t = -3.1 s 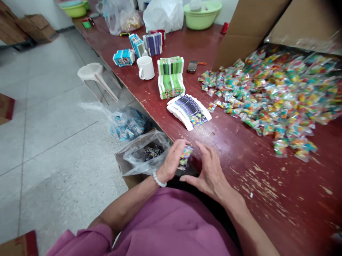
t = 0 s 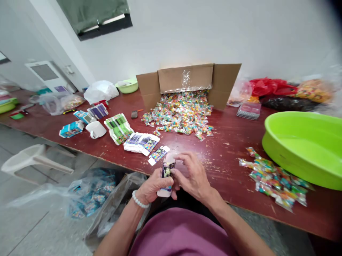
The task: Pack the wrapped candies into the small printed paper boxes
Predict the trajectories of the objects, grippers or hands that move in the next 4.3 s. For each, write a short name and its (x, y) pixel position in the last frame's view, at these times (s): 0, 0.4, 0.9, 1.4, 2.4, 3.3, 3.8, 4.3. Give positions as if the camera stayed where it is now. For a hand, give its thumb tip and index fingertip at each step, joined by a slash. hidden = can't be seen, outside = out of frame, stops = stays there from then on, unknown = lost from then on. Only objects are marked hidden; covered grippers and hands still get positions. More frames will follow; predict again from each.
purple printed paper box: (167, 176) (177, 185) (185, 188) (189, 190) (177, 164) (168, 161) (173, 153) (182, 169)
wrapped candy: hidden hidden hidden hidden hidden (208, 133) (183, 158) (184, 161)
left hand: (175, 182)/(177, 183) (188, 184)/(187, 183) (184, 181)/(168, 161) (185, 174)/(180, 170) (174, 153)/(183, 162) (171, 156)/(167, 154) (167, 150)/(164, 149) (183, 173)/(185, 165)
right hand: (176, 168)/(175, 158) (182, 173)/(183, 161) (185, 173)/(186, 161) (187, 171)/(188, 166) (178, 159)/(178, 162) (208, 133)/(209, 134) (186, 159)/(184, 160) (183, 155)/(184, 155)

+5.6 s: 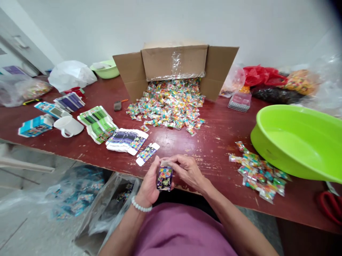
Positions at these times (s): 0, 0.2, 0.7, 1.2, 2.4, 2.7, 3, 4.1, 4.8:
purple printed paper box: (165, 177) (163, 178) (162, 179) (163, 179) (161, 181) (159, 180) (146, 183) hidden hidden
purple printed paper box: (148, 154) (148, 154) (148, 154) (148, 154) (148, 154) (148, 154) (148, 154) (152, 169) (152, 185)
left hand: (162, 159)/(171, 161) (160, 157)/(170, 159) (159, 159)/(170, 160) (163, 163)/(169, 162) (159, 161)/(167, 170) (158, 164)/(163, 162) (140, 167)/(148, 168) (151, 166)/(142, 163) (150, 185)/(146, 186)
right hand: (169, 164)/(165, 166) (168, 167)/(163, 170) (167, 167)/(163, 169) (169, 164)/(166, 165) (163, 169)/(161, 170) (159, 193)/(157, 166) (150, 193)/(143, 169) (154, 164)/(154, 154) (155, 169)/(156, 165)

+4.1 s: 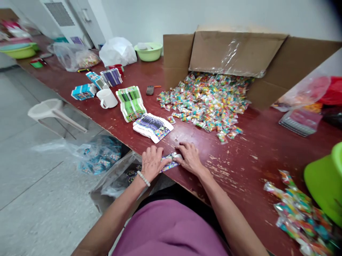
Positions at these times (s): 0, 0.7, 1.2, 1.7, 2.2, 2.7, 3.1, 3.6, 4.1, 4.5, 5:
purple printed paper box: (170, 161) (168, 177) (173, 186) (174, 172) (181, 166) (180, 176) (178, 177) (179, 177) (179, 175) (181, 176) (177, 164)
wrapped candy: hidden hidden hidden hidden hidden hidden hidden hidden (228, 137) (225, 135) (197, 163)
left hand: (171, 159)/(162, 152) (168, 178)/(162, 176) (174, 196)/(182, 185) (184, 175)/(181, 177) (183, 170)/(176, 151) (181, 167)/(179, 159) (177, 160)/(187, 168) (178, 159)/(188, 176) (179, 158)/(185, 157) (186, 175)/(183, 166) (177, 160)/(170, 155)
right hand: (174, 158)/(175, 148) (175, 163)/(176, 159) (180, 164)/(178, 159) (182, 166)/(182, 165) (188, 161)/(188, 156) (187, 163)/(187, 158) (187, 166)/(182, 165) (184, 162)/(186, 165) (186, 166)/(182, 163) (222, 136)/(225, 138) (199, 164)/(197, 164)

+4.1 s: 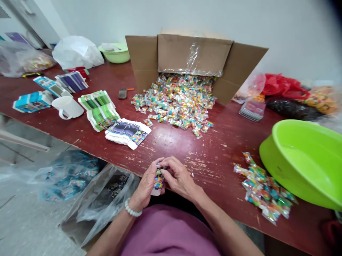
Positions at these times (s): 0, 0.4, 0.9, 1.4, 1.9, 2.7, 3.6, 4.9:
purple printed paper box: (159, 179) (161, 179) (156, 168) (165, 186) (161, 181) (161, 182) hidden hidden
purple printed paper box: hidden hidden hidden hidden hidden hidden (138, 137) (161, 164)
wrapped candy: (197, 134) (198, 132) (170, 165) (168, 171) hidden hidden hidden hidden
left hand: (156, 163)/(164, 160) (165, 178)/(162, 169) (154, 165)/(147, 160) (171, 188)/(173, 176) (161, 165)/(171, 169) (157, 160)/(172, 163) (116, 159)/(115, 153) (158, 167)/(157, 168)
right hand: (164, 169)/(159, 167) (197, 132)/(200, 134) (175, 164)/(175, 165) (168, 164)/(169, 163) (168, 169)/(167, 162) (162, 169)/(164, 172) (174, 165)/(174, 161) (171, 157)/(171, 153)

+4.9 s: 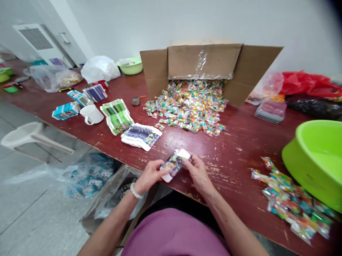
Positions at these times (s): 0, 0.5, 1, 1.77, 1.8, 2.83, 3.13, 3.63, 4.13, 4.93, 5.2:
purple printed paper box: (173, 166) (174, 183) (173, 189) (178, 171) (178, 171) (178, 183) (179, 181) (179, 182) (171, 173) (174, 168) (180, 178)
wrapped candy: hidden hidden hidden hidden hidden hidden hidden hidden (219, 127) (193, 155) (186, 162)
small bunch of wrapped candies: hidden hidden hidden hidden hidden hidden hidden (216, 130) (214, 128) (203, 139) (203, 139)
left hand: (170, 168)/(169, 170) (174, 185)/(185, 186) (183, 195)/(185, 197) (180, 174)/(171, 157) (180, 173)/(171, 157) (177, 167)/(185, 173) (177, 165)/(185, 177) (177, 167)/(183, 163) (177, 169)/(172, 162) (174, 168)/(167, 157) (182, 179)/(182, 170)
right hand: (183, 158)/(183, 155) (183, 170)/(184, 157) (185, 186)/(182, 183) (184, 165)/(187, 155) (184, 165)/(187, 155) (184, 168)/(182, 169) (182, 168)/(182, 169) (184, 170)/(183, 174) (218, 127)/(219, 123) (196, 155)/(197, 151) (188, 162)/(190, 160)

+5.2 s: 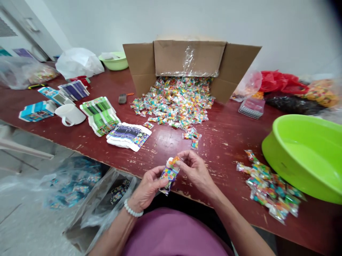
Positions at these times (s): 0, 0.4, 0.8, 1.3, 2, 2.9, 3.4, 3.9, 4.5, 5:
purple printed paper box: (168, 178) (167, 183) (163, 178) (164, 179) (166, 181) (164, 184) (164, 184) (159, 185) (104, 198) hidden
left hand: (170, 179)/(171, 169) (171, 171)/(173, 171) (163, 165)/(170, 168) (161, 164)/(170, 170) (162, 162)/(173, 164) (164, 164)/(170, 171) (163, 164)/(169, 175) (149, 165)/(158, 172) (88, 188)/(93, 185) (128, 203)/(129, 200)
right hand: (177, 161)/(179, 158) (172, 167)/(171, 170) (172, 170)/(170, 167) (174, 167)/(171, 165) (170, 170)/(169, 172) (166, 174)/(166, 174) (169, 173)/(165, 176) (157, 195)/(152, 172) (146, 183)/(144, 173) (147, 183)/(145, 181)

